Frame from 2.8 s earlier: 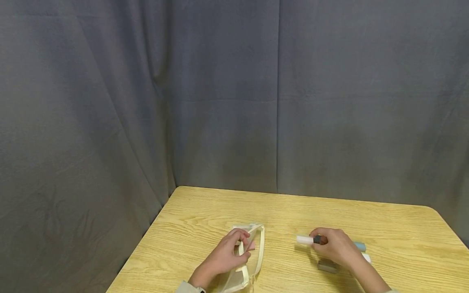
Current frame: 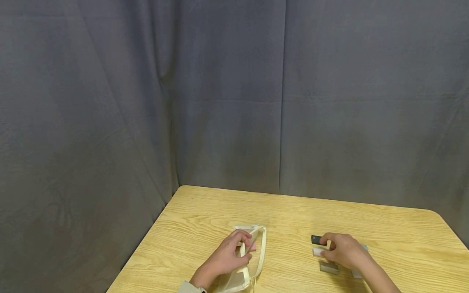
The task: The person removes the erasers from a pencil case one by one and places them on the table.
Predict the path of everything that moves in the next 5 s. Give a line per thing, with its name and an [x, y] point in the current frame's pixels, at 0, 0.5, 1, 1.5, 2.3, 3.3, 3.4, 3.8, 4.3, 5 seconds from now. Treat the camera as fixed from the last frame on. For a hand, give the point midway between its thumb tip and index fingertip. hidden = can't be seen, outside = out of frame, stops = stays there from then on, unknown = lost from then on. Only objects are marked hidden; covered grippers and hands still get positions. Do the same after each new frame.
right hand: [315, 243] [309, 240] [299, 240] [288, 241] [273, 243] [260, 243] stops

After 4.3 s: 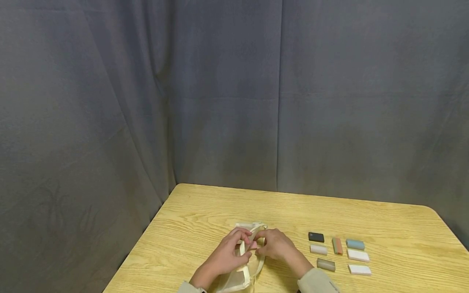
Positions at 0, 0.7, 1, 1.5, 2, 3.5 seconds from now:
pink eraser: [252, 246] [252, 247] [253, 244] [261, 241] [268, 238] [290, 233]
right hand: [255, 241] [256, 243] [259, 240] [265, 238] [273, 235] [294, 229]

